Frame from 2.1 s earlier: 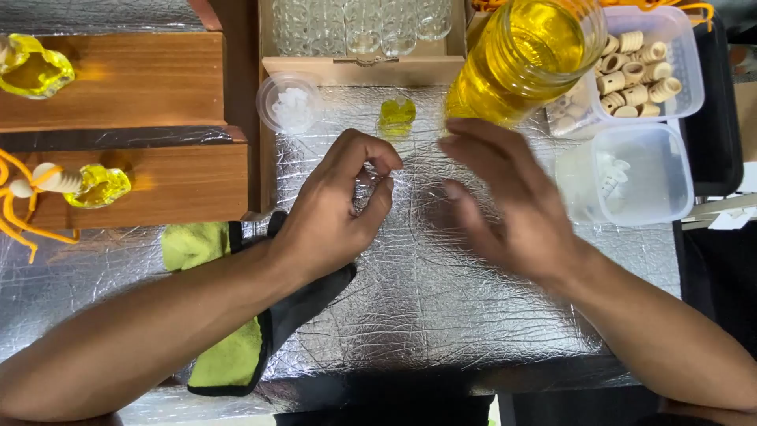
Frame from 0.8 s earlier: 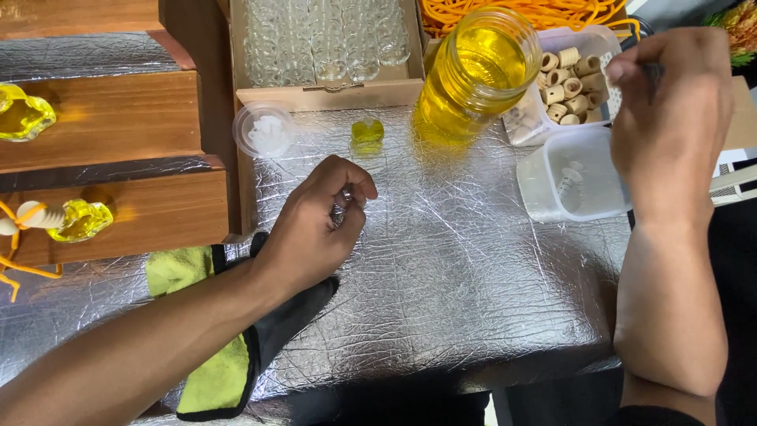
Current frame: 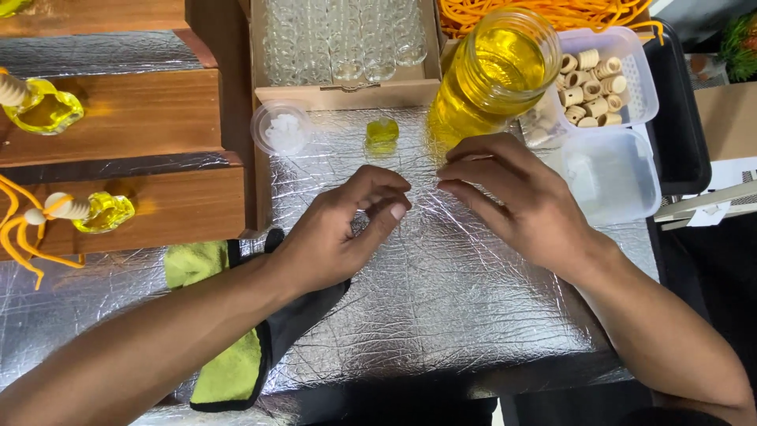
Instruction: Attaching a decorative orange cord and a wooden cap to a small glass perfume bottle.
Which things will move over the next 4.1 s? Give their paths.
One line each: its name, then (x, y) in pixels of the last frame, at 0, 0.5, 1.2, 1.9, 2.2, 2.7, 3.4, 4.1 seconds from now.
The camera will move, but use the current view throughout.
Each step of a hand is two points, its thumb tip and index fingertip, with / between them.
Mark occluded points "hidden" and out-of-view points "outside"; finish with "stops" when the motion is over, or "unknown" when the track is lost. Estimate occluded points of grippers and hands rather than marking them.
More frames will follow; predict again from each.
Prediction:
wooden cap: hidden (407, 207) (407, 207) (404, 212) (403, 209) (386, 184) (374, 166) (385, 175)
orange cord: hidden hidden hidden outside (438, 241) (439, 190) (450, 166) (454, 211)
left hand: (402, 214)/(405, 189) (408, 226)/(408, 196) (404, 221)/(415, 210) (400, 224)/(412, 215) (403, 221)/(412, 211) (380, 185)/(398, 167) (369, 176)/(384, 152) (383, 185)/(392, 161)
right hand: (446, 194)/(446, 171) (422, 236)/(414, 210) (668, 20)/(676, 10) outside (443, 263)/(440, 255) (424, 193)/(438, 172) (413, 234)/(408, 235) (423, 200)/(428, 200)

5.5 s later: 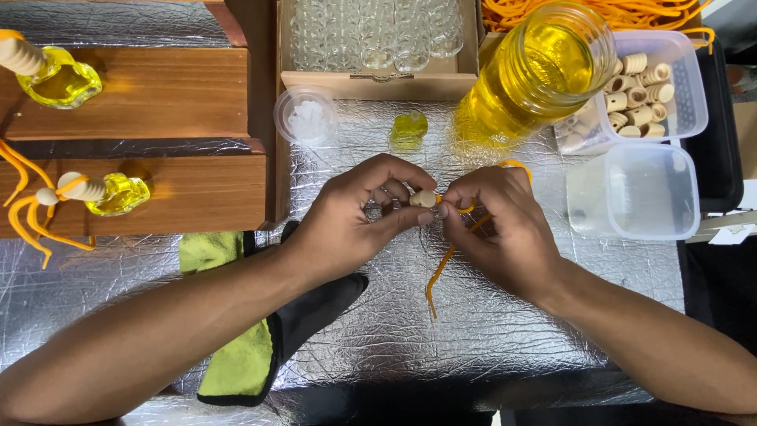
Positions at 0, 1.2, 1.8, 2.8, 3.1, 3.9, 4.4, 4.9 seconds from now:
wooden cap: (423, 199) (428, 213) (426, 203) (432, 211) (429, 215) (426, 221) (444, 213) (467, 214)
orange cord: (473, 225) (460, 238) (457, 239) (455, 240) (452, 243) (449, 247) (448, 249) (463, 258)
left hand: (428, 212)/(430, 182) (435, 235)/(432, 203) (429, 219)/(424, 193) (426, 206)/(426, 182) (427, 212)/(431, 205) (417, 212)/(422, 211) (409, 201)/(414, 201) (379, 168)/(389, 173)
right hand: (444, 204)/(447, 202) (448, 210)/(441, 203) (446, 217)/(449, 175) (439, 227)/(434, 200) (435, 229)/(434, 201) (423, 239)/(433, 205) (442, 229)/(447, 204) (462, 225)/(468, 202)

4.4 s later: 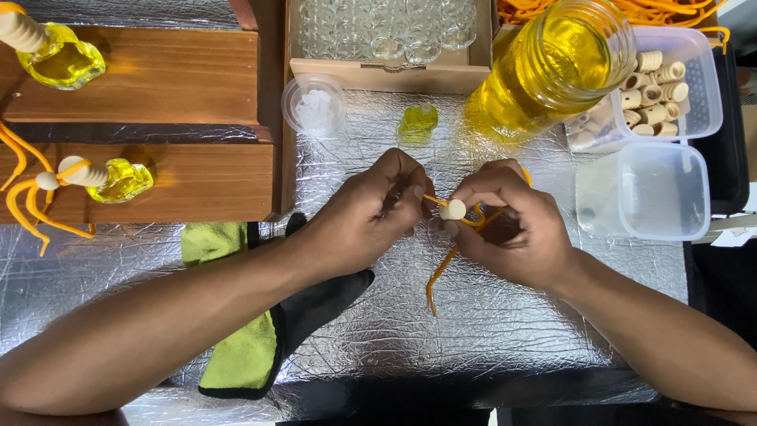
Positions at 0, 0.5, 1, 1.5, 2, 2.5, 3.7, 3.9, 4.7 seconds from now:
wooden cap: (454, 209) (478, 211) (452, 219) (458, 222) (487, 202) (465, 205) (460, 196) (467, 178) (460, 190)
orange cord: (458, 246) (473, 255) (462, 264) (461, 267) (478, 253) (471, 260) (406, 269) (417, 266) (428, 272)
left hand: (419, 196)/(424, 196) (390, 161)/(400, 167) (450, 226)/(448, 208) (447, 221)/(446, 204) (426, 198)/(418, 194) (450, 227)/(453, 227) (442, 230)/(434, 228) (443, 227)/(468, 223) (448, 272)/(461, 265)
right hand: (451, 225)/(458, 200) (472, 221)/(479, 198) (446, 228)/(451, 207) (450, 231)/(458, 212) (482, 207)/(486, 196) (463, 217)/(465, 195) (463, 208)/(464, 184) (465, 194)/(473, 169) (462, 202)/(457, 182)

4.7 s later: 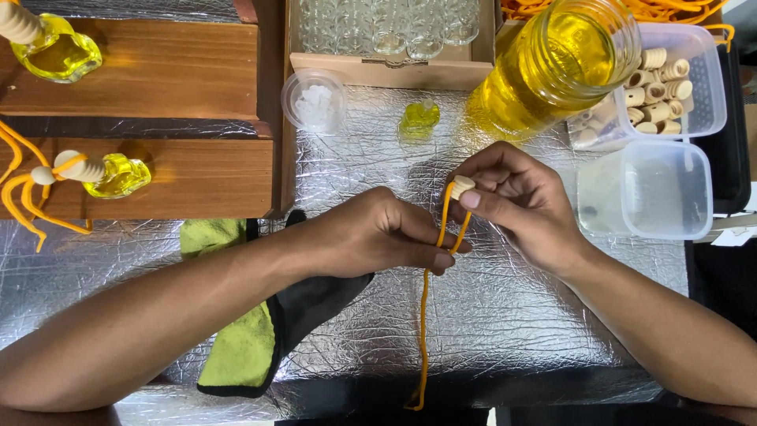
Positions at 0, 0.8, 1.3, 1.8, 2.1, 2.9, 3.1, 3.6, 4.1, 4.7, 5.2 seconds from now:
wooden cap: (461, 187) (450, 202) (458, 194) (469, 189) (444, 217) (457, 194) (461, 184) (456, 188) (467, 178) stops
orange cord: (428, 270) (444, 257) (464, 255) (484, 247) (466, 253) (430, 261) (407, 255) (420, 258) (421, 254) (428, 259) (431, 270)
left hand: (448, 269)/(461, 263) (442, 203)/(447, 219) (445, 194)/(448, 222) (434, 192)/(449, 217) (422, 182)/(443, 189) (448, 244)/(459, 256) (450, 219)/(463, 232) (447, 223)/(455, 253) (450, 232)/(463, 257) (451, 245)/(460, 266) (453, 259)/(456, 275)
right hand: (463, 199)/(458, 178) (451, 213)/(443, 194) (460, 202)/(451, 180) (470, 191)/(460, 165) (448, 232)/(438, 201) (468, 202)/(455, 176) (470, 195)/(460, 167) (465, 196)/(457, 171) (477, 180)/(467, 159) (480, 171)/(467, 154) (478, 172)/(464, 154)

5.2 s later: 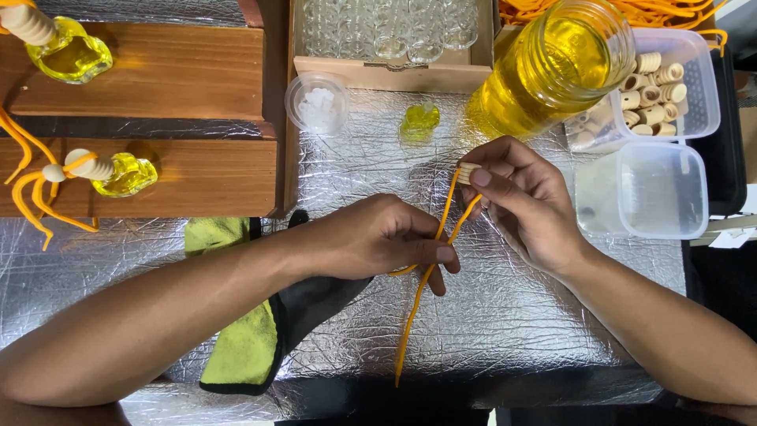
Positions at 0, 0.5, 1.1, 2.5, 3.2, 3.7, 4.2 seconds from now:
wooden cap: (468, 173) (470, 169) (469, 171) (454, 191) (484, 162) (448, 207) (453, 211)
orange cord: (432, 267) (433, 272) (447, 267) (463, 267) (456, 257) (445, 270) (449, 272)
left hand: (453, 256)/(456, 273) (452, 263)/(452, 277) (443, 284)/(451, 291) (438, 192)/(461, 221) (451, 276)/(443, 294) (445, 211)/(431, 196) (439, 201)/(438, 204)
right hand: (478, 171)/(463, 155) (479, 170)/(467, 153) (477, 173)/(465, 153) (462, 194)/(453, 172) (488, 163)/(480, 146) (452, 216)/(445, 198) (456, 219)/(447, 199)

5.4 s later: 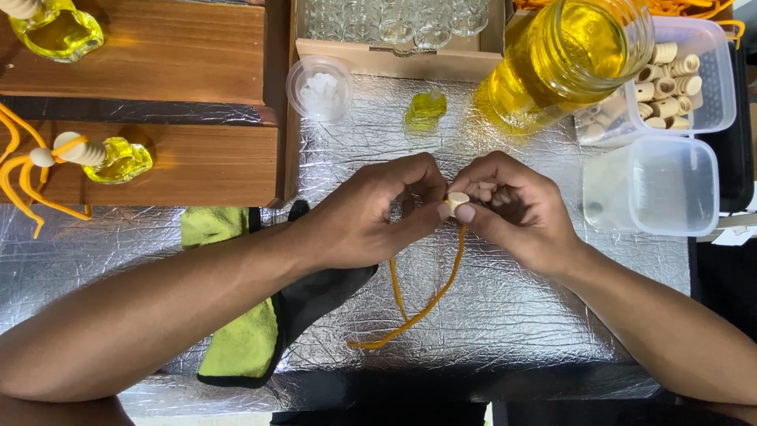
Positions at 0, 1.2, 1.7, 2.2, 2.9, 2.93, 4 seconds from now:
orange cord: (457, 263) (414, 264) (412, 262) (419, 263) (442, 269) (442, 270) (434, 278)
left hand: (444, 205)/(444, 208) (452, 207)/(458, 189) (456, 224)/(453, 202) (456, 245)/(467, 240) (446, 291)/(427, 295) (444, 293)/(425, 296) (421, 346)/(402, 322)
right hand: (461, 208)/(452, 187) (447, 222)/(438, 201) (462, 202)/(460, 181) (467, 199)/(463, 179) (462, 199)/(460, 179) (462, 200)/(460, 179) (463, 192)/(462, 172)

